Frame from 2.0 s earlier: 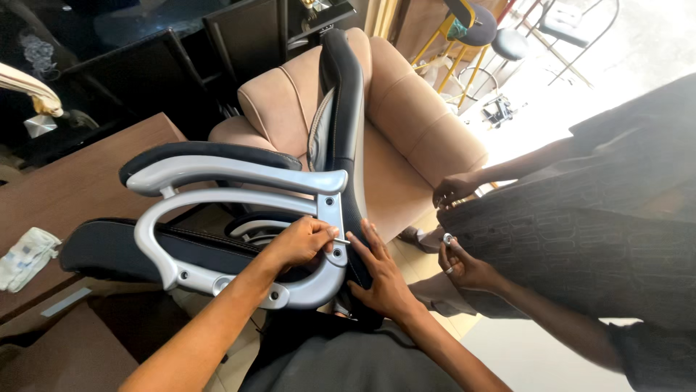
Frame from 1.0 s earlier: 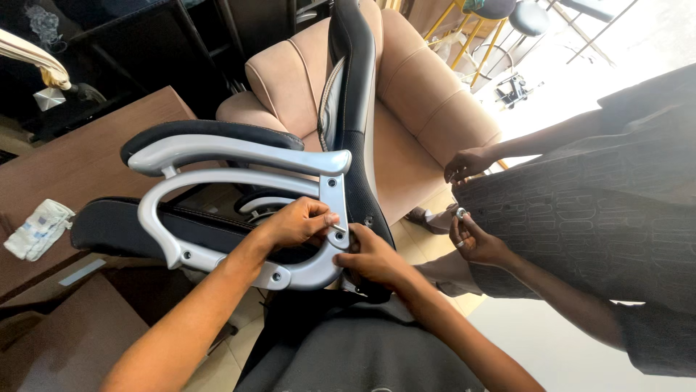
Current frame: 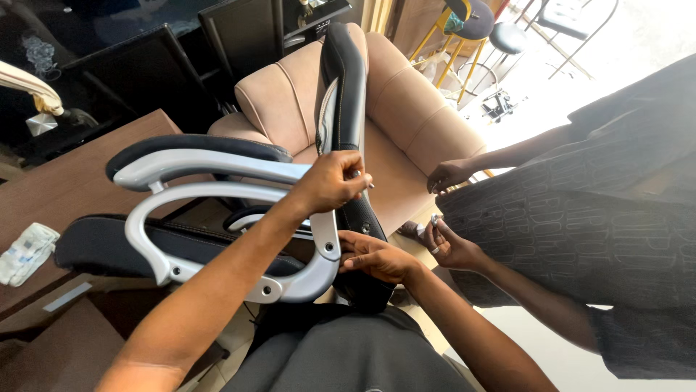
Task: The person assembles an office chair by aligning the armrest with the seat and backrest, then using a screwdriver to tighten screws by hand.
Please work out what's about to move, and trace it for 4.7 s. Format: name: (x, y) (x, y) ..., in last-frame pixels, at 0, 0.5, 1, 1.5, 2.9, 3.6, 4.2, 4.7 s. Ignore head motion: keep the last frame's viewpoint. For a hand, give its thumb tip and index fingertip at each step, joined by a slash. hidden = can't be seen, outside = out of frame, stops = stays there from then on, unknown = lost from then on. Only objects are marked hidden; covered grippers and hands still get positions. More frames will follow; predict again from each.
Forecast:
chair seat with silver armrest: (220, 189) (223, 195) (225, 195) (227, 196) (225, 195) (223, 195) (219, 198) (215, 205)
silver bolt: (370, 184) (413, 198) hidden hidden (344, 232) (325, 254) hidden hidden
round metal washer: (436, 219) (426, 210) (407, 208) (390, 206) (367, 231) stops
left hand: (371, 177)/(358, 184) (422, 207)/(411, 201) (424, 214)/(425, 207) (386, 209)/(377, 199) (340, 234)/(334, 225) (322, 248)/(306, 249) (328, 256)/(325, 252) (323, 261)/(327, 252)
right hand: (346, 263)/(323, 238) (348, 269)/(323, 243) (348, 271)/(323, 248) (348, 275)/(322, 246) (350, 277)/(322, 242) (353, 282)/(322, 243) (351, 284)/(324, 244) (342, 289)/(332, 249)

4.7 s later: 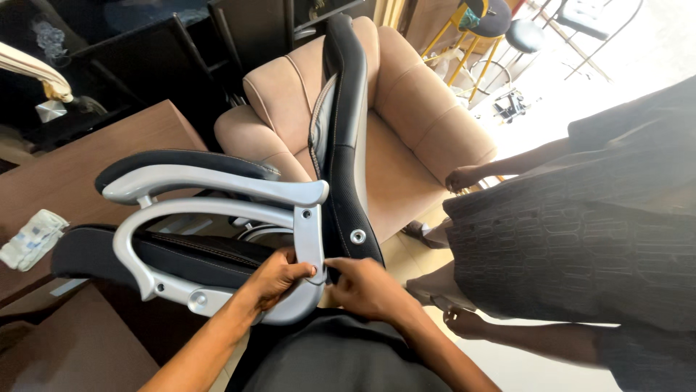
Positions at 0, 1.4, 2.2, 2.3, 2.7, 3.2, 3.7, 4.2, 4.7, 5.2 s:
black and grey chair backrest: (344, 152) (340, 161) (339, 160) (337, 158) (339, 158) (340, 160) (333, 159) (335, 159) (334, 159) (327, 158)
round metal washer: (358, 236) (338, 237) (336, 247) (334, 250) (334, 251) (331, 254) hidden hidden hidden hidden
left hand: (314, 269)/(319, 259) (310, 267)/(321, 260) (316, 245)/(320, 256) (320, 242)/(321, 256) (322, 249)/(322, 260) (320, 263)/(324, 257) (320, 261)/(328, 250) (321, 269)/(322, 249) (321, 268)/(322, 240) (326, 262)/(326, 237)
right hand: (329, 301)/(323, 259) (343, 233)/(343, 230) (341, 246)/(342, 244) (340, 247)/(341, 245) (339, 249)/(340, 247) (337, 249)/(338, 247) (330, 257)/(328, 257) (334, 257)/(330, 257) stops

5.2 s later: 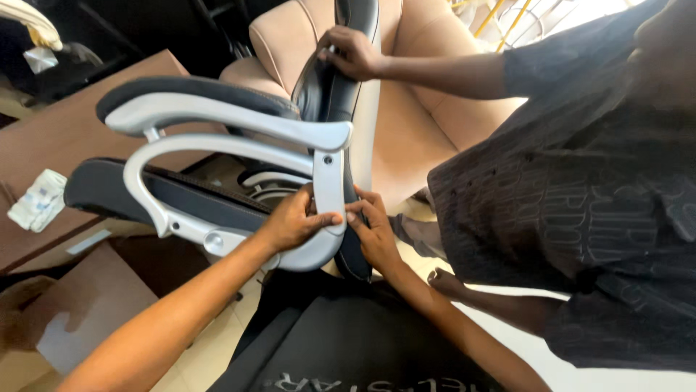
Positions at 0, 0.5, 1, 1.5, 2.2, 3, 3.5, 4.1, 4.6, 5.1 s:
left hand: (341, 217)/(339, 194) (342, 217)/(340, 208) (334, 227)/(337, 212) (330, 224)/(337, 215) (317, 234)/(326, 223) (318, 231)/(323, 199) (321, 222)/(324, 196) (325, 223)/(323, 194) (320, 217)/(322, 212) (317, 225)/(321, 217)
right hand: (349, 215)/(346, 213) (347, 214)/(344, 208) (347, 211)/(341, 206) (347, 212)/(340, 207) (342, 212)/(341, 205) (343, 212)/(341, 204) (342, 220)/(338, 211) (342, 218)/(338, 211) (343, 218)/(351, 188) (346, 215)/(354, 184)

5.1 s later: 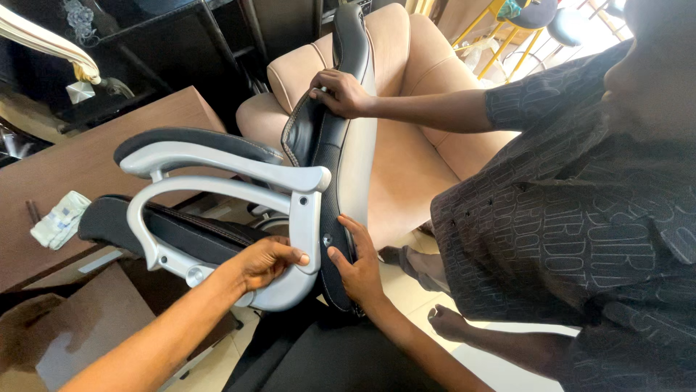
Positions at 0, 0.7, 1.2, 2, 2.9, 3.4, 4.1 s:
black and grey chair backrest: (335, 150) (332, 150) (331, 149) (327, 150) (321, 149) (323, 144) (323, 140)
left hand: (302, 258)/(309, 250) (305, 257)/(312, 245) (307, 260)/(315, 245) (315, 261)/(314, 248) (243, 220)/(238, 224) (165, 183)/(143, 186) (176, 161)/(165, 188)
right hand: (329, 249)/(339, 219) (329, 255)/(338, 216) (332, 260)/(333, 226) (333, 276)/(333, 226) (298, 270)/(329, 216) (300, 266)/(330, 215) (303, 261)/(328, 220)

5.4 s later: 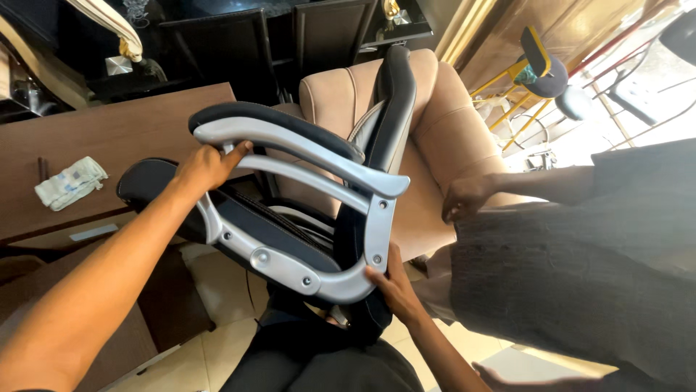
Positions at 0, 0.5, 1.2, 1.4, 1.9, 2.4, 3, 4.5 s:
chair seat with silver armrest: (294, 174) (291, 174) (289, 181) (292, 182) (293, 185) (294, 185) (290, 186) (272, 175)
black and grey chair backrest: (381, 163) (378, 162) (363, 153) (360, 152) (350, 152) (349, 153) (344, 156) (343, 158)
left hand: (247, 142)/(220, 166) (246, 147)/(220, 169) (248, 151)/(227, 171) (251, 154)/(228, 172) (258, 157)/(234, 173) (257, 154)/(236, 166) (245, 149)/(223, 177) (382, 268)/(367, 259)
right hand: (366, 266)/(378, 240) (369, 189)/(375, 173) (351, 172)/(351, 159) (349, 179)/(348, 166) (351, 207)/(345, 195) (349, 204)/(341, 193) (381, 259)/(364, 243) (363, 242)/(354, 225)

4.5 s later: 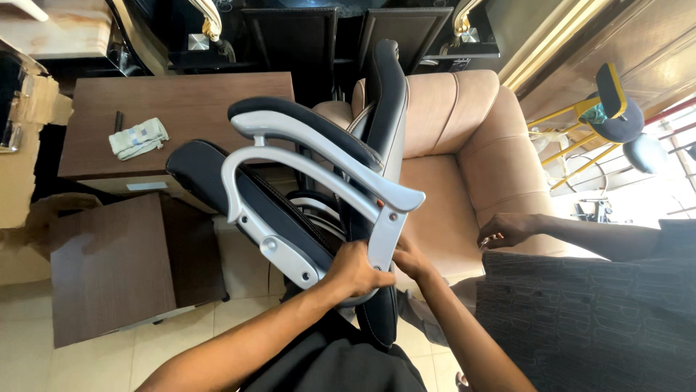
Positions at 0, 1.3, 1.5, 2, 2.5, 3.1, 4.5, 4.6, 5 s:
chair seat with silver armrest: (304, 166) (287, 168) (278, 169) (278, 174) (290, 178) (296, 175) (300, 183) (302, 178) (303, 175)
black and grey chair backrest: (381, 163) (399, 174) (398, 174) (401, 176) (406, 175) (404, 173) (382, 171) stops
left hand: (390, 282)/(378, 269) (374, 280)/(364, 279) (374, 280)/(363, 273) (376, 281)/(363, 275) (375, 286)/(363, 276) (364, 276)/(371, 274) (369, 281)/(367, 270) (372, 280)/(370, 271) (375, 281)/(369, 272)
right hand: (381, 251)/(377, 233) (390, 235)/(392, 199) (392, 233)/(393, 206) (401, 228)/(400, 200) (402, 228)/(400, 202) (400, 232)/(399, 206) (374, 231)/(365, 212) (375, 229)/(365, 216) (375, 233)/(364, 223)

